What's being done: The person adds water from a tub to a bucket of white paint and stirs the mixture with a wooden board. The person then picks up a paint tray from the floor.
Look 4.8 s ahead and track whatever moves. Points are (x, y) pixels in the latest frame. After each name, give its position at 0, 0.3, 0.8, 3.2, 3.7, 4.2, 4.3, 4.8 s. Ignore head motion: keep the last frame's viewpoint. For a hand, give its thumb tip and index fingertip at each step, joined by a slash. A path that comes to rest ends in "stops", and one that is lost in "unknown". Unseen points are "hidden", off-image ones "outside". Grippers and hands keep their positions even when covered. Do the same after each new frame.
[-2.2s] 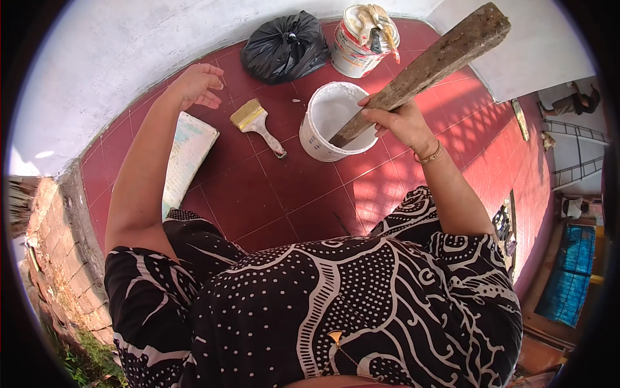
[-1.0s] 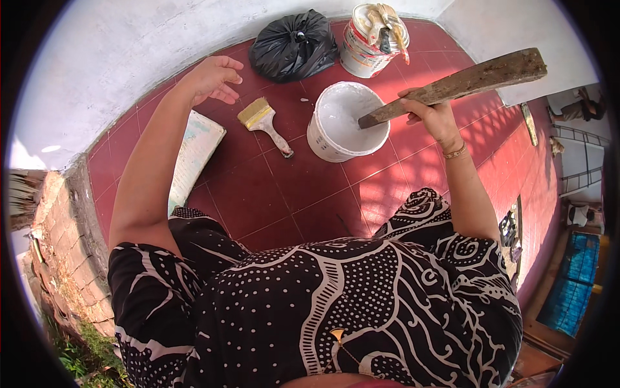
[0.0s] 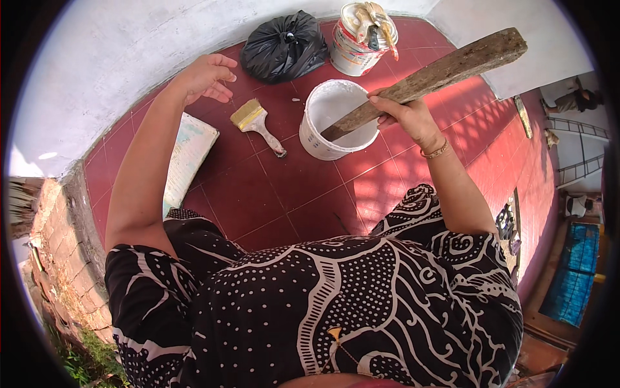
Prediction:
long wooden board: (422, 81) (434, 80) (420, 79) (415, 68) (421, 73) (422, 76) (429, 73) (424, 79)
right hand: (376, 96)/(373, 94) (383, 89)/(380, 85) (361, 91)/(360, 86) (368, 99)/(370, 97) (376, 92)/(380, 90) (371, 85)/(372, 84) (384, 88)/(386, 85) (373, 90)/(374, 85)

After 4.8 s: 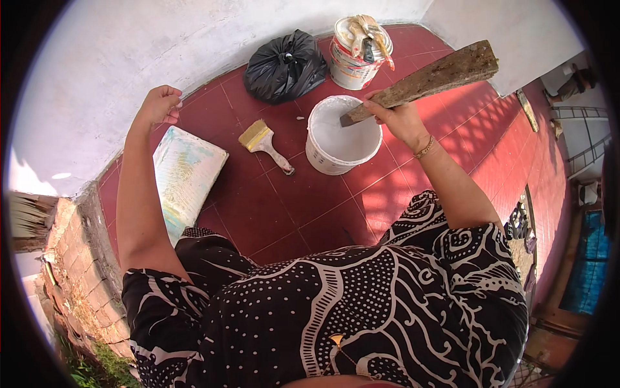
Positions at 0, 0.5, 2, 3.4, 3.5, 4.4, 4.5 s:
long wooden board: (417, 85) (411, 82) (408, 83) (403, 76) (416, 73) (416, 75) (407, 76)
left hand: (179, 94)/(181, 91) (176, 113)/(177, 111) (166, 121)/(166, 119) (177, 110)/(177, 106) stops
right hand: (368, 102)/(369, 97) (358, 98)/(360, 97) (366, 105)/(372, 108) (361, 101)/(366, 102) (367, 93)/(371, 95) (373, 109)/(376, 106) (363, 116)/(365, 113)

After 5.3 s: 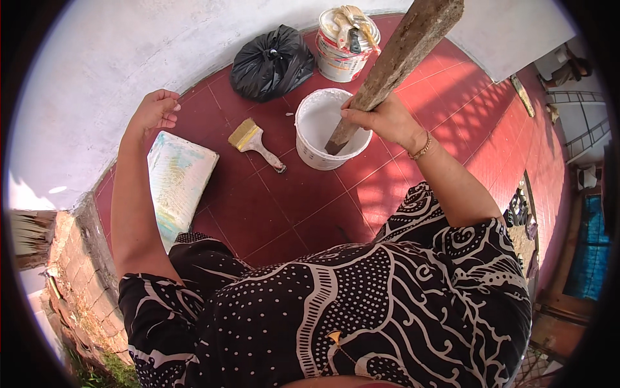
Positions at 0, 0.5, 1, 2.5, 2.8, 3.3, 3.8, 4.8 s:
long wooden board: (391, 70) (407, 78) (412, 73) (425, 72) (438, 75) (460, 89) (463, 92) (416, 80)
left hand: (176, 99)/(179, 94) (173, 102)/(176, 97) (177, 100)/(179, 93) (176, 100)/(180, 94) (177, 98)/(181, 92) (185, 92)/(189, 87) (189, 92)/(192, 87) (185, 94)/(188, 89)
right hand: (346, 111)/(349, 107) (355, 99)/(355, 92) (369, 117)/(362, 108) (376, 94)/(374, 88) (414, 76)/(408, 74) (475, 76)/(462, 74) (476, 80)/(463, 77) (373, 113)/(367, 105)

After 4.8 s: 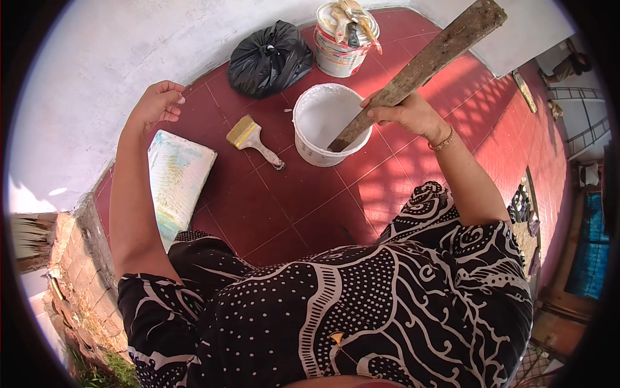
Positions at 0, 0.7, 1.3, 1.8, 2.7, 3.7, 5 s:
long wooden board: (417, 74) (429, 68) (428, 68) (416, 70) (410, 88) (417, 64) (418, 65)
right hand: (373, 107)/(366, 100) (381, 92)/(377, 86) (379, 94)/(376, 86) (372, 104)/(368, 96) (357, 103)/(358, 92) (374, 98)/(371, 92) (370, 90)/(371, 83)

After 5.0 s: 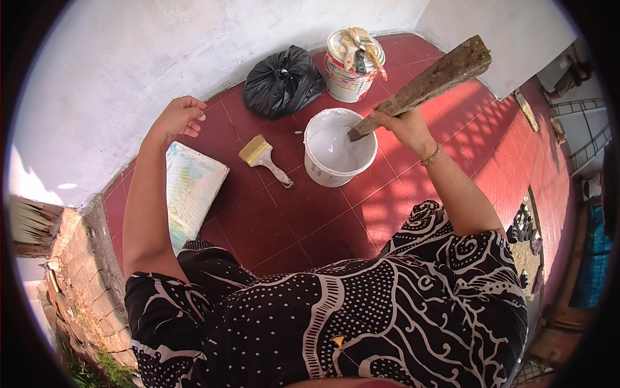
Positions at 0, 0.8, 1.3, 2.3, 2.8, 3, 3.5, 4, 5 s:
long wooden board: (418, 90) (405, 104) (415, 100) (421, 88) (412, 96) (425, 95) (418, 90) (411, 101) (444, 108)
right hand: (374, 115)/(375, 109) (359, 122)/(359, 115) (371, 115)/(372, 108) (381, 117)/(383, 115) (374, 122)/(371, 119) (380, 115)/(380, 111) (379, 121)/(376, 117) (370, 125)/(367, 121) (448, 97)/(438, 96)

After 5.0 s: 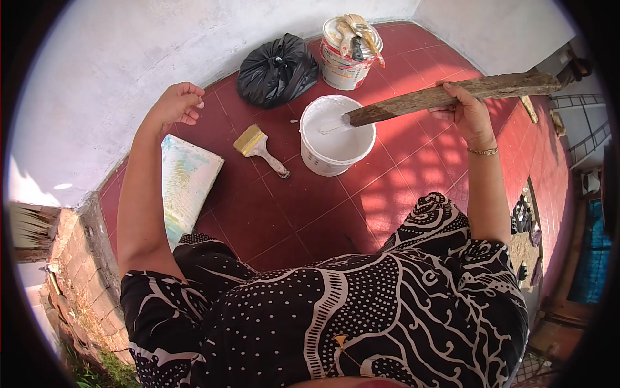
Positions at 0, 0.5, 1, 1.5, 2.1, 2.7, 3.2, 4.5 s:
long wooden board: (446, 95) (466, 99) (458, 101) (457, 96) (453, 95) (451, 95) (450, 100) (421, 81)
right hand: (449, 84)/(438, 84) (481, 86)/(467, 84) (455, 91)/(445, 90) (446, 91)/(440, 87) (438, 92)/(432, 88) (432, 94)/(428, 90) (450, 95)/(444, 89) (382, 97)/(383, 91)

